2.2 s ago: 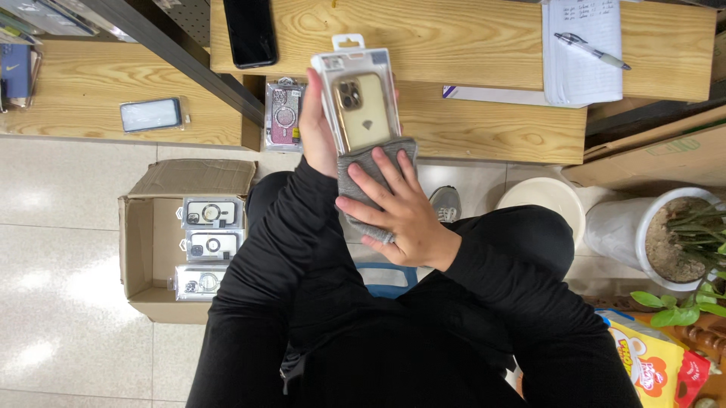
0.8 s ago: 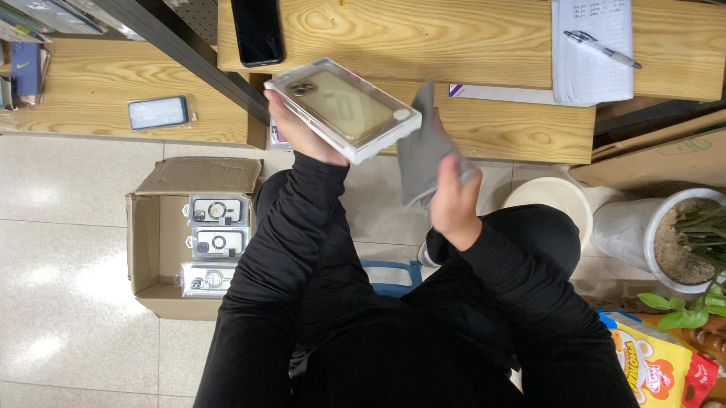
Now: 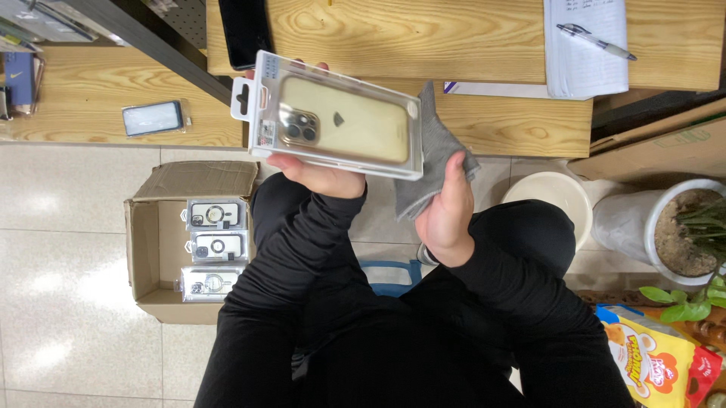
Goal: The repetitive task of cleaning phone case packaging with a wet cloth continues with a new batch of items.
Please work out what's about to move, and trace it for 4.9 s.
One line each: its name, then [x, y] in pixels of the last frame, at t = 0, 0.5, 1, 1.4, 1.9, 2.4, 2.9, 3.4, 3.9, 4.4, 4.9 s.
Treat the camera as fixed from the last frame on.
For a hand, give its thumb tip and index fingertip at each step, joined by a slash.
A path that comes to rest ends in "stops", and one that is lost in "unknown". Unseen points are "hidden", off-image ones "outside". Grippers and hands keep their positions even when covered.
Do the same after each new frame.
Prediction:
gold phone case in clear and white box: [337, 118] [297, 115] [343, 129] [408, 167] [370, 154] [371, 145] [386, 168] [353, 131] [334, 111] [318, 87] [414, 137]
gray cleaning cloth: [436, 156] [410, 169] [441, 149] [481, 116] [398, 184] [463, 156] [415, 179] [384, 221] [416, 211] [414, 182] [439, 131]
left hand: [273, 166]/[274, 85] [251, 190]/[198, 104] [245, 149]/[309, 58] [358, 109]/[385, 108] [333, 88]/[362, 102] [317, 87]/[345, 99] [350, 94]/[376, 110] [311, 78]/[336, 91] [265, 80]/[322, 54] [279, 95]/[333, 53] [431, 163]/[403, 94]
right hand: [464, 161]/[433, 130] [459, 168]/[417, 143] [470, 145]/[433, 113] [501, 149]/[506, 117] [421, 275]/[383, 213] [525, 166]/[481, 131] [426, 257]/[397, 195] [408, 292]/[367, 248] [456, 236]/[413, 197] [473, 167]/[454, 151] [438, 201]/[423, 134]

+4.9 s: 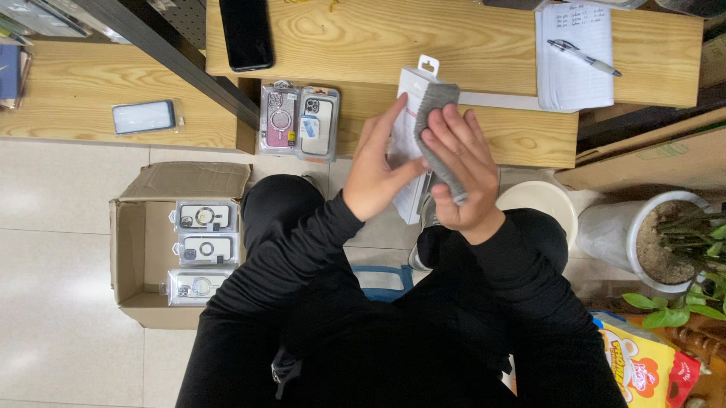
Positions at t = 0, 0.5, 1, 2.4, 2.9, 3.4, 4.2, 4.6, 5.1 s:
gold phone case in clear and white box: [413, 142] [363, 120] [367, 124] [329, 110] [403, 150] [359, 125] [345, 113] [405, 166] [327, 100]
gray cleaning cloth: [439, 136] [379, 185] [450, 159] [405, 202] [433, 141] [376, 179] [447, 152] [460, 144] [413, 195]
left hand: [429, 167]/[403, 99] [358, 106]/[348, 83] [381, 113]/[349, 83] [323, 82]/[305, 74] [416, 149]/[387, 106] [348, 96]/[345, 97] [281, 73]/[336, 54] [365, 105]/[411, 108] [265, 72]/[313, 52]
right hand: [438, 204]/[423, 138] [380, 245]/[360, 202] [508, 161]/[473, 133] [449, 183]/[417, 171] [431, 202]/[418, 133] [375, 240]/[355, 191] [501, 132]/[453, 125] [487, 176]/[454, 112] [451, 209]/[402, 174]

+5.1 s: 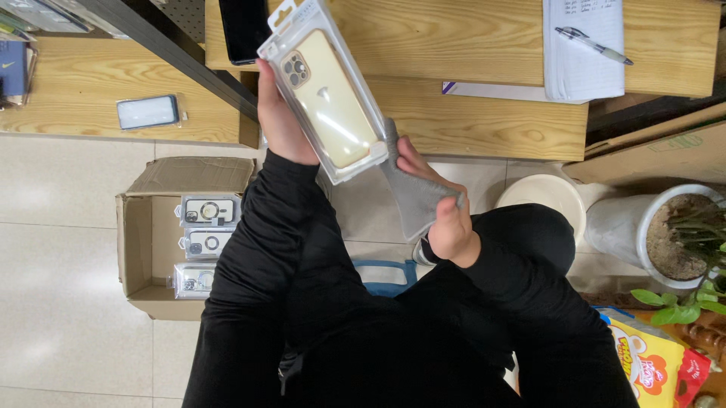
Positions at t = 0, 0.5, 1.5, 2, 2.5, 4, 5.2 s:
gold phone case in clear and white box: [326, 94] [354, 106] [404, 179] [399, 171] [352, 127] [399, 159] [319, 104]
gray cleaning cloth: [413, 190] [432, 169] [427, 137] [402, 166] [374, 209] [458, 146] [414, 196]
left hand: [262, 66]/[311, 45] [283, 84]/[318, 53] [387, 133]/[428, 118] [362, 98]/[415, 113] [289, 86]/[370, 64] [381, 233]/[355, 90] [243, 75]/[316, 33]
right hand: [451, 204]/[401, 169] [423, 156]/[422, 136] [399, 202]/[415, 125] [372, 233]/[356, 178] [367, 270]/[341, 234] [468, 138]/[457, 99] [446, 193]/[421, 171]

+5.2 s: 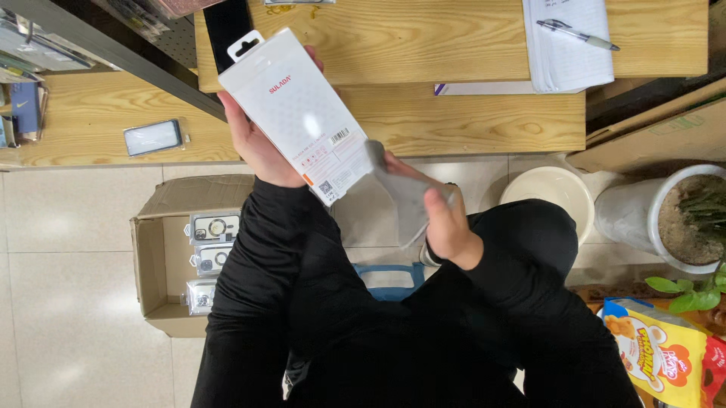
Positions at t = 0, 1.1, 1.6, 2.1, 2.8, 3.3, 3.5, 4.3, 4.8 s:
gold phone case in clear and white box: [299, 117] [343, 144] [319, 137] [331, 135] [305, 130] [285, 125] [316, 139] [393, 149] [389, 143]
gray cleaning cloth: [404, 198] [354, 200] [397, 181] [364, 185] [407, 158] [387, 195] [410, 165] [453, 127] [452, 145]
left hand: [223, 96]/[290, 50] [290, 98]/[357, 99] [254, 100]/[324, 88] [265, 114]/[293, 89] [232, 119]/[276, 85] [210, 171]/[197, 107] [253, 195]/[230, 121] [416, 207]/[384, 115] [438, 182]/[396, 111]
right hand: [433, 192]/[409, 173] [375, 245]/[339, 220] [412, 197]/[384, 185] [381, 253]/[352, 206] [436, 157]/[422, 149] [420, 204]/[390, 214] [431, 171]/[391, 143] [507, 137]/[468, 101] [482, 167]/[437, 119]

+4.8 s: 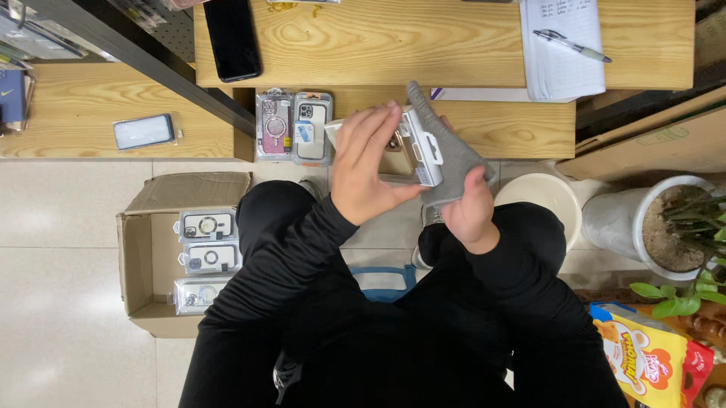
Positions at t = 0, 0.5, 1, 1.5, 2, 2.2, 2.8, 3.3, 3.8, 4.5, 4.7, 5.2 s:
gold phone case in clear and white box: [388, 145] [389, 155] [359, 124] [403, 155] [382, 138] [349, 112] [396, 153] [392, 151] [362, 148] [390, 161] [356, 127] [327, 110]
gray cleaning cloth: [450, 150] [448, 144] [418, 169] [446, 140] [442, 150] [424, 157] [457, 149] [449, 140] [455, 135] [386, 145] [363, 189] [402, 197]
left hand: [435, 185]/[397, 114] [432, 193]/[408, 124] [412, 151]/[325, 94] [419, 210]/[399, 106] [411, 180]/[396, 105] [391, 152]/[365, 81] [424, 196]/[404, 114] [419, 198]/[413, 122] [335, 134]/[368, 112] [347, 115]/[394, 120] [299, 90]/[372, 81] [266, 74]/[337, 73]
right hand: [480, 172]/[435, 124] [476, 164]/[449, 115] [450, 167]/[424, 161] [482, 139]/[457, 125] [478, 163]/[444, 133] [467, 165]/[437, 139] [504, 137]/[448, 104] [487, 135]/[432, 105] [520, 125]/[483, 105] [357, 219]/[340, 169] [347, 259]/[324, 218] [415, 158]/[407, 159]

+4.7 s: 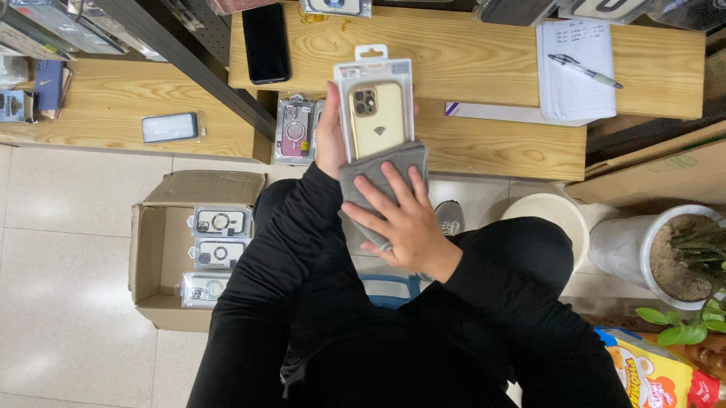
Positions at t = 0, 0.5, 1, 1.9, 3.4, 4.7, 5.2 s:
gold phone case in clear and white box: [379, 130] [352, 113] [427, 87] [435, 59] stops
gray cleaning cloth: [382, 187] [417, 201] [442, 169] [468, 169] [447, 141] [433, 109] [399, 143]
blue-edged phone case in clear package: [320, 122] [320, 122] [320, 122] [320, 122] [374, 38] [395, 172] [392, 159]
left hand: [331, 90]/[399, 87] [301, 74]/[366, 78] [365, 74]/[358, 78] [324, 157]/[321, 176] [392, 164]/[367, 127] [372, 163]/[408, 142] [353, 134]/[400, 137]
right hand: [362, 253]/[343, 212] [433, 164]/[423, 165] [441, 128]/[438, 137] [503, 130]/[480, 134] [496, 117]/[465, 117] [423, 195]/[416, 116] [369, 229]/[354, 174]

